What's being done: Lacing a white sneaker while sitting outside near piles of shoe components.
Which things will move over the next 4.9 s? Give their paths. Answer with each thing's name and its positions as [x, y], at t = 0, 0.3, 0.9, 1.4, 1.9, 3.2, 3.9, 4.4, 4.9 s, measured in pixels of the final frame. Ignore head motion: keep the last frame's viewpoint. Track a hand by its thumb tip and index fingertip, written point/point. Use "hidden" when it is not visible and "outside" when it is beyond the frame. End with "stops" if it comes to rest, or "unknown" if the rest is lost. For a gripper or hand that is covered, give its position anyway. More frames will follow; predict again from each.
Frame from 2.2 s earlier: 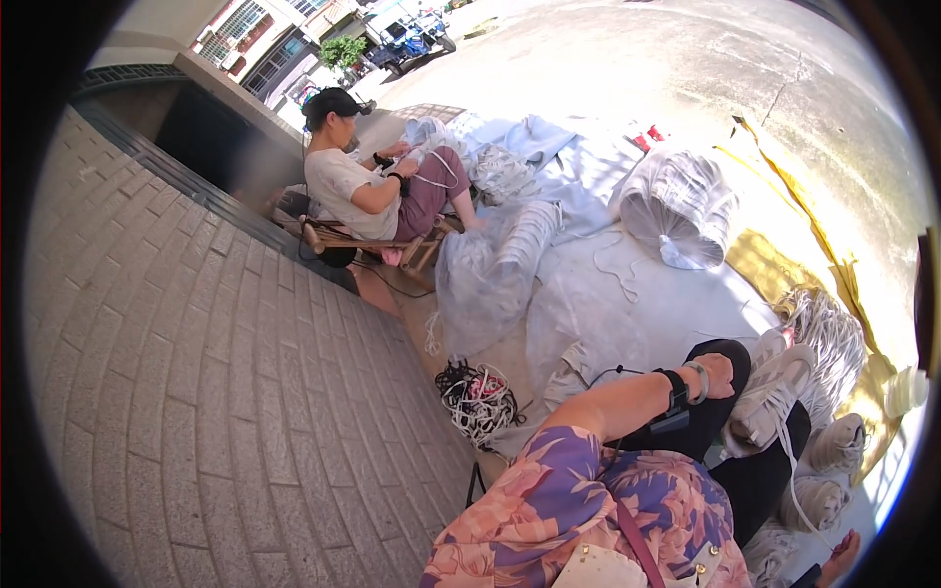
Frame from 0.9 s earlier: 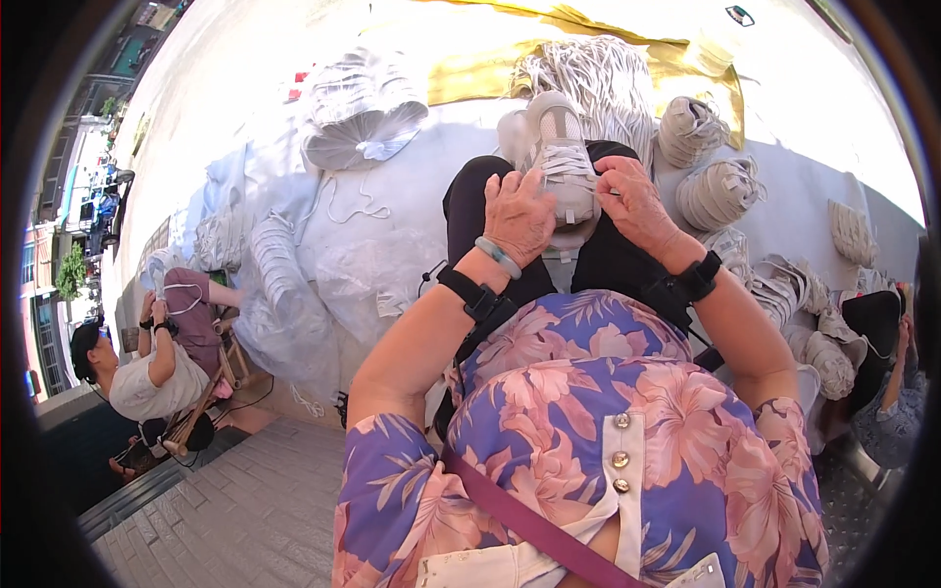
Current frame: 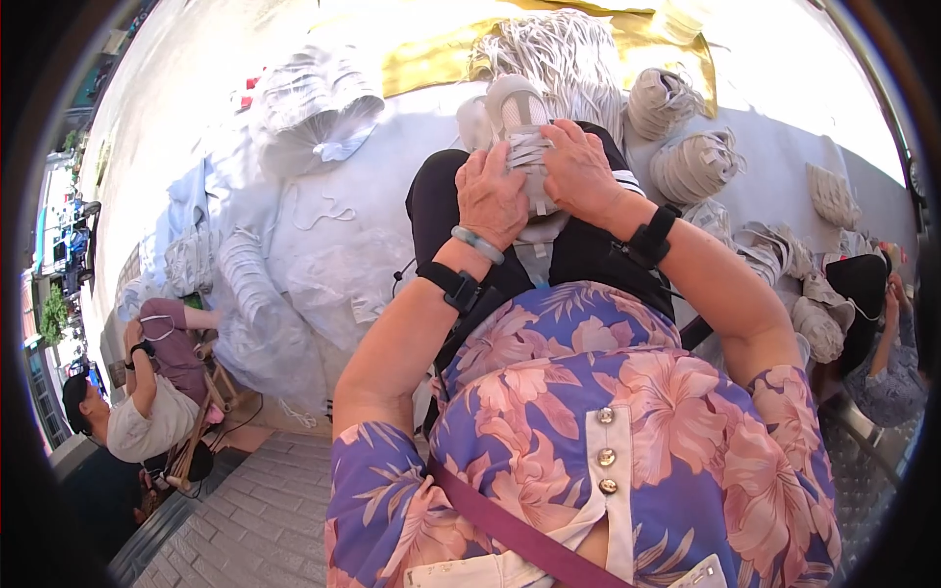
left hand: [518, 186]/[523, 178] [519, 178]/[522, 169] [521, 179]/[524, 169] [518, 170]/[513, 164] [350, 239]/[345, 235] [338, 275]/[339, 276] [342, 276]/[344, 297] [537, 201]/[541, 202] [541, 200]/[548, 176]
right hand: [553, 177]/[550, 166] [548, 166]/[545, 158] [543, 166]/[542, 164] [562, 185]/[562, 180] [594, 122]/[591, 121] [647, 187]/[647, 186] [713, 199]/[710, 216] [565, 170]/[561, 175] [577, 152]/[578, 158]

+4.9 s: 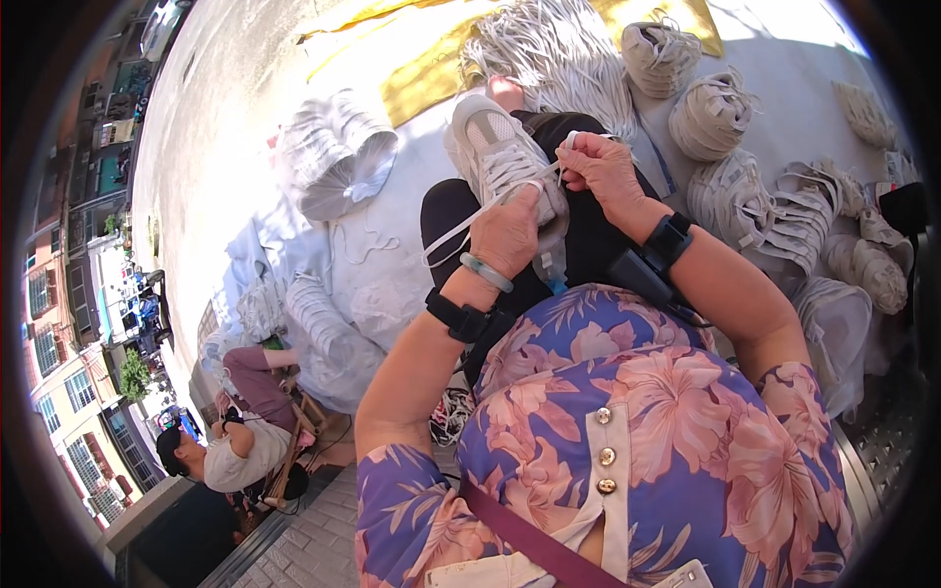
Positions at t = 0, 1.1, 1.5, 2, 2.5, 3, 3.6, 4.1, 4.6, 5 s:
left hand: [535, 212]/[538, 184] [533, 216]/[531, 182] [460, 206]/[468, 216] [394, 244]/[401, 252] [482, 198]/[478, 210] [487, 183]/[475, 185] [489, 183]/[476, 187] [522, 211]/[492, 186] [502, 201]/[499, 196] [506, 208]/[501, 195]
right hand: [559, 152]/[562, 157] [549, 163]/[555, 161] [551, 168]/[558, 161] [548, 169]/[563, 162] [530, 215]/[530, 209] [536, 204]/[516, 183] [530, 203]/[515, 184] [527, 185]/[516, 179] [514, 198]/[520, 199] [553, 209]/[569, 212]

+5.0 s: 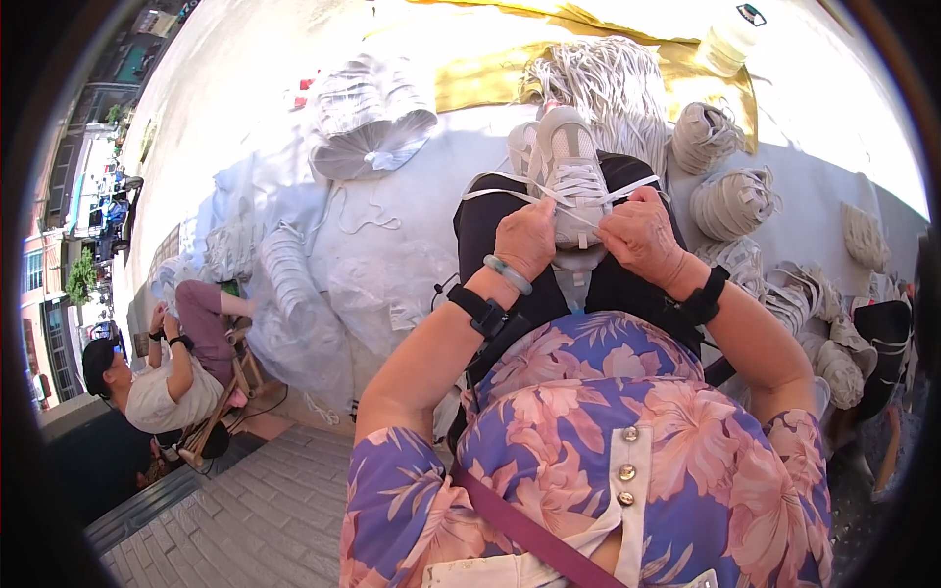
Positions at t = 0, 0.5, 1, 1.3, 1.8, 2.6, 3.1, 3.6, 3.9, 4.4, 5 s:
left hand: [553, 219]/[551, 206] [534, 219]/[524, 203] [528, 198]/[522, 194] [527, 192]/[528, 195] [523, 197]/[522, 202] [519, 196]/[515, 195] [519, 197]/[513, 180] [535, 209]/[527, 187] [541, 226]/[535, 201] [541, 221]/[539, 200] [535, 219]/[533, 201]
right hand: [605, 234]/[618, 241] [727, 306]/[736, 311] [635, 249]/[631, 228] [626, 251]/[624, 243] [611, 253]/[617, 279] [617, 224]/[624, 240] [622, 249]/[620, 243] [660, 287]/[648, 272] [676, 264]/[671, 253] [705, 264]/[703, 257] [591, 236]/[605, 195]

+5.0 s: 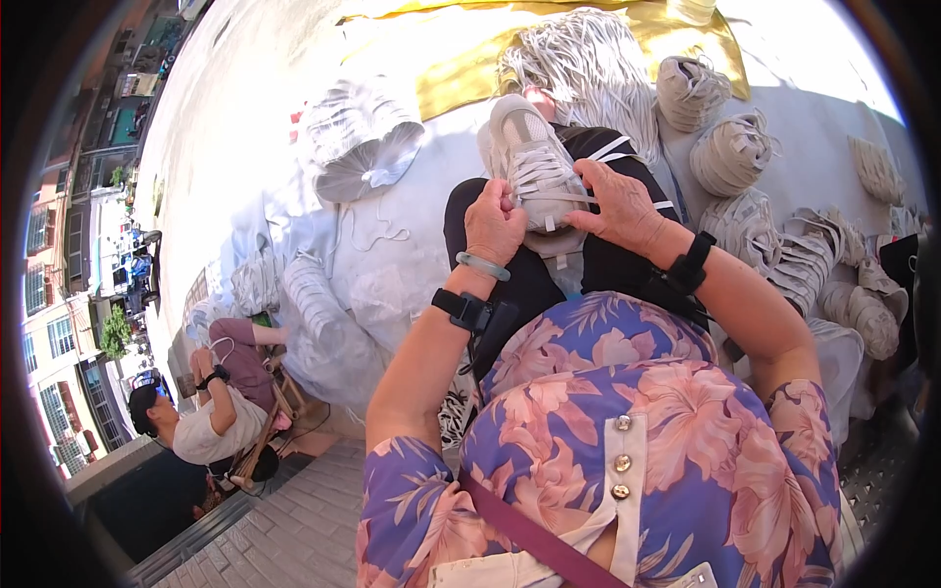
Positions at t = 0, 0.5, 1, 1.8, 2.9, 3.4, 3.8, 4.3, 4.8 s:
white shoelace: [541, 179] [564, 169] [564, 166] [551, 179] [545, 173] [541, 182] [535, 185] [543, 184] [542, 178]
left hand: [516, 211]/[512, 193] [564, 191]/[562, 185] [565, 188]/[559, 180] [521, 224]/[515, 223] [524, 198]/[514, 199] [492, 237]/[492, 247] [460, 237]/[457, 228] [390, 298]/[388, 309] [499, 197]/[508, 204]
right hand: [572, 217]/[580, 173] [578, 207]/[584, 185] [583, 196]/[582, 188] [596, 202]/[584, 178] [584, 206]/[584, 188] [583, 209]/[579, 185] [639, 182]/[632, 175] [765, 211]/[765, 221] [582, 190]/[579, 195]

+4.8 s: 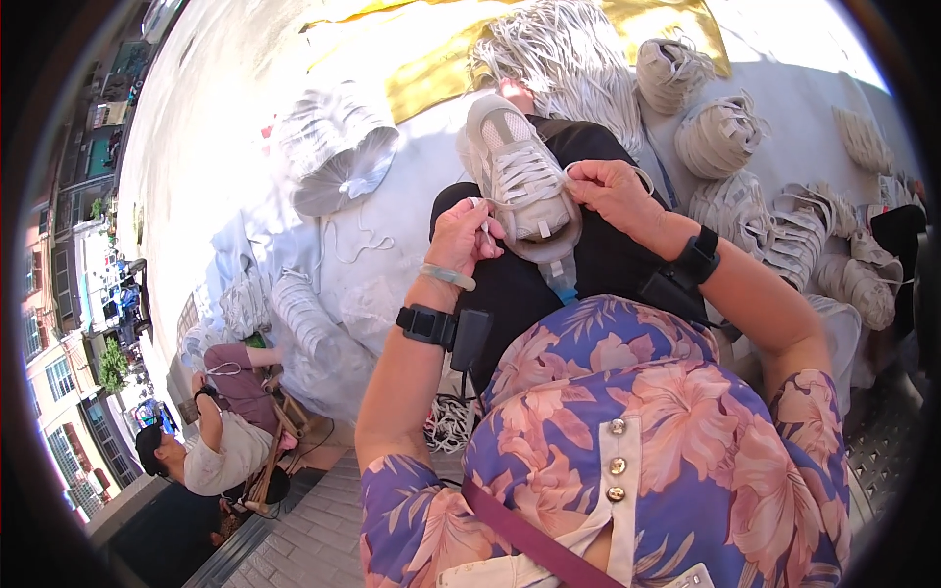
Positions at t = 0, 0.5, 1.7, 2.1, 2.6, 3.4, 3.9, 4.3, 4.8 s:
white sneaker upper: [522, 175] [523, 173] [522, 174] [520, 168] [517, 165] [517, 162] [514, 157] [515, 158] [520, 169]
left hand: [483, 202]/[493, 209] [469, 205]/[480, 214] [479, 216]/[476, 217] [491, 196]/[487, 194] [494, 198]/[487, 193] [526, 218]/[496, 205] [517, 212]/[508, 212] [499, 208]/[499, 193] [517, 215]/[513, 198]
right hand: [569, 189]/[567, 194] [573, 167]/[571, 171] [568, 178]/[579, 172] [565, 202]/[573, 199] [547, 204]/[531, 181] [550, 193]/[539, 181] [523, 207]/[528, 201] [516, 208]/[521, 199] [608, 213]/[617, 214]

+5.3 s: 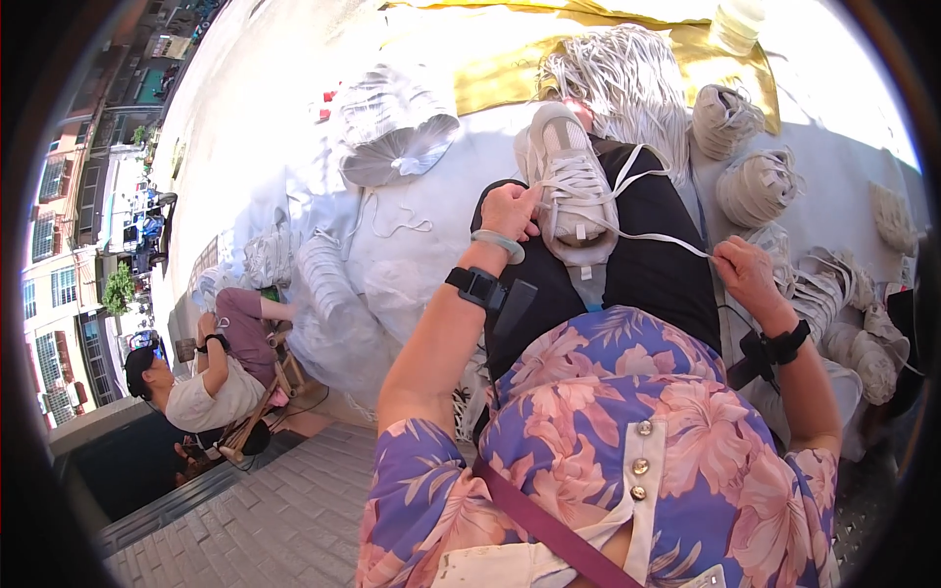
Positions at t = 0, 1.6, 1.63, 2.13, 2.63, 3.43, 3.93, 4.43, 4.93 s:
white sneaker upper: [570, 181] [570, 166] [569, 167] [568, 165] [556, 167] [569, 180] stops
left hand: [538, 186]/[529, 196] [580, 201]/[579, 195] [586, 204]/[584, 197] [592, 210]/[592, 201] [581, 206]/[579, 193] [454, 262]/[450, 261] [451, 277]/[445, 276] [547, 214]/[541, 217] [552, 212]/[550, 211]
right hand: [719, 262]/[724, 261] [624, 219]/[625, 201] [615, 219]/[616, 197] [606, 219]/[617, 211] [595, 211]/[597, 207] [612, 215]/[615, 210] [610, 215]/[608, 206] [609, 203]/[613, 215] [609, 199]/[615, 210]

